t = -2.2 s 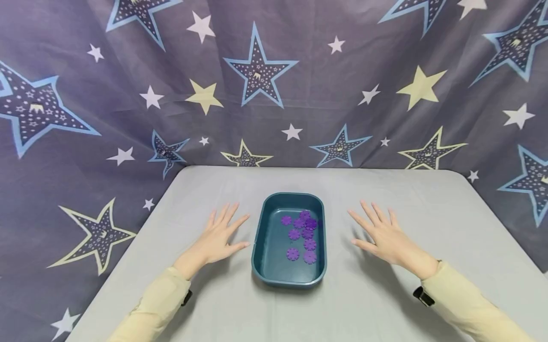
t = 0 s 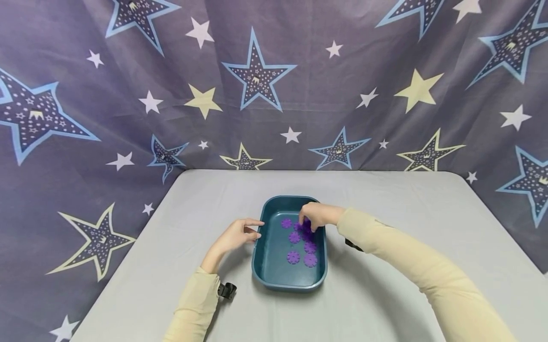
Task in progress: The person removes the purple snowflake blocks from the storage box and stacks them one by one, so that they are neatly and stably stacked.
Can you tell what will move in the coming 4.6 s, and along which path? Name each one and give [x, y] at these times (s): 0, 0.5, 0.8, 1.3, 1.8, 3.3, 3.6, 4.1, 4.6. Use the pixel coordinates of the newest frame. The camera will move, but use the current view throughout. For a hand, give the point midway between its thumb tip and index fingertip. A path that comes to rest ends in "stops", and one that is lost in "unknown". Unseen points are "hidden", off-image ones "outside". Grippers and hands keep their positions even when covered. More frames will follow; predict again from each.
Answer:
dark purple snowflake block: [307, 226] [307, 226] [307, 226] [307, 225] [308, 222] [347, 230] [352, 237] [356, 243] [357, 245]
right hand: [301, 228] [303, 230] [303, 229] [302, 228] [303, 224] [340, 234] [345, 241] [348, 246] [349, 248]

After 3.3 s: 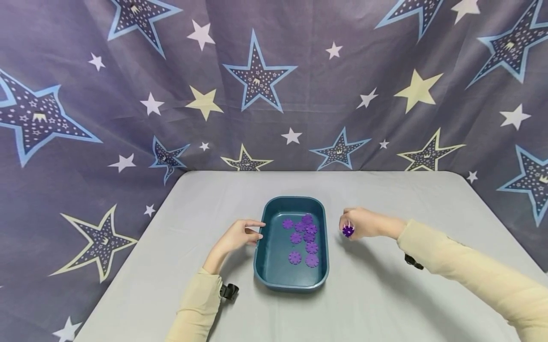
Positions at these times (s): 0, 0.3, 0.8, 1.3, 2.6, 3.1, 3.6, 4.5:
dark purple snowflake block: [348, 230] [353, 237] [357, 243] [359, 245] [359, 247] [359, 247] [359, 247] hidden
right hand: [341, 234] [346, 241] [350, 246] [350, 248] [335, 231] [316, 232] [300, 243] [289, 257]

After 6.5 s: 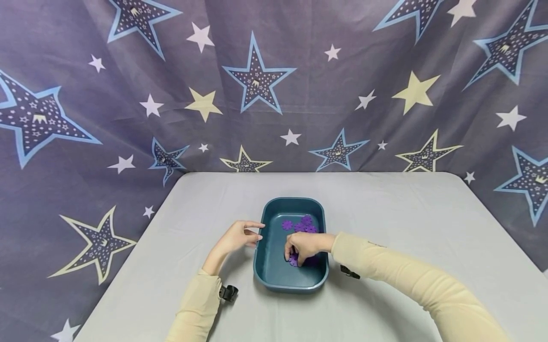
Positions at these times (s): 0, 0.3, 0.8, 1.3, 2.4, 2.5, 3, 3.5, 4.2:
purple snowflake block: [294, 259] [294, 259] [295, 257] [298, 250] [319, 237] [322, 236] [337, 232] [352, 237] [360, 245]
right hand: [288, 263] [288, 263] [289, 255] [291, 244] [312, 231] [315, 230] [331, 227] [347, 231] [354, 239]

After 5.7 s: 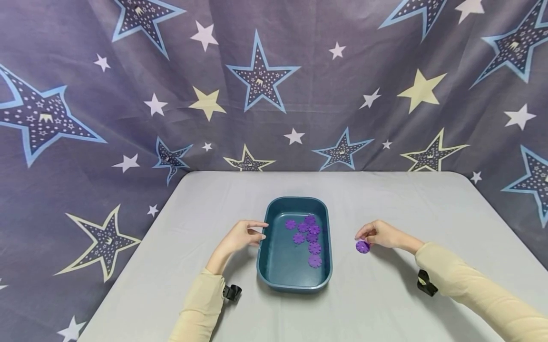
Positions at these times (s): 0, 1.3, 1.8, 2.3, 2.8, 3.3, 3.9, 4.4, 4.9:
right hand: [356, 238] [323, 226] [304, 237] [301, 250] [303, 257] [305, 261] [308, 263] stops

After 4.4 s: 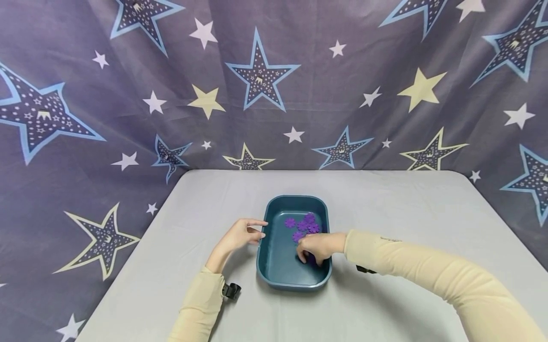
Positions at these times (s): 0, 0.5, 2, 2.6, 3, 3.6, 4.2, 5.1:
purple snowflake block: hidden [312, 260] [307, 254] [308, 248] [309, 245] [320, 236] [342, 235] [362, 243]
right hand: [308, 263] [309, 263] [299, 248] [300, 242] [301, 236] [313, 229] [336, 228] [355, 236]

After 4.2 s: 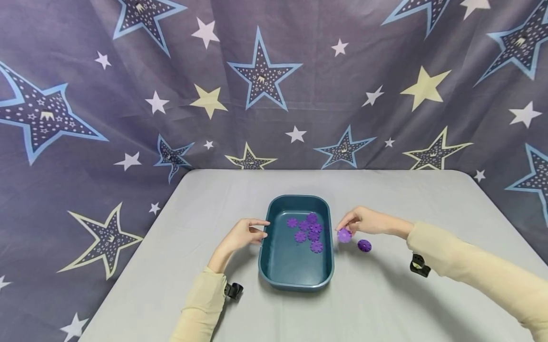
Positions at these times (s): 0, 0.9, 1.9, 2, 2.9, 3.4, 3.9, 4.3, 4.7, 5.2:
purple snowflake block: [344, 235] [364, 243] [365, 244] [365, 244] [364, 245] [364, 245] [364, 245] [364, 245] [364, 245] hidden
right hand: [339, 228] [357, 235] [358, 238] [358, 237] [355, 231] [345, 225] [329, 220] [307, 227] [303, 239] [305, 246]

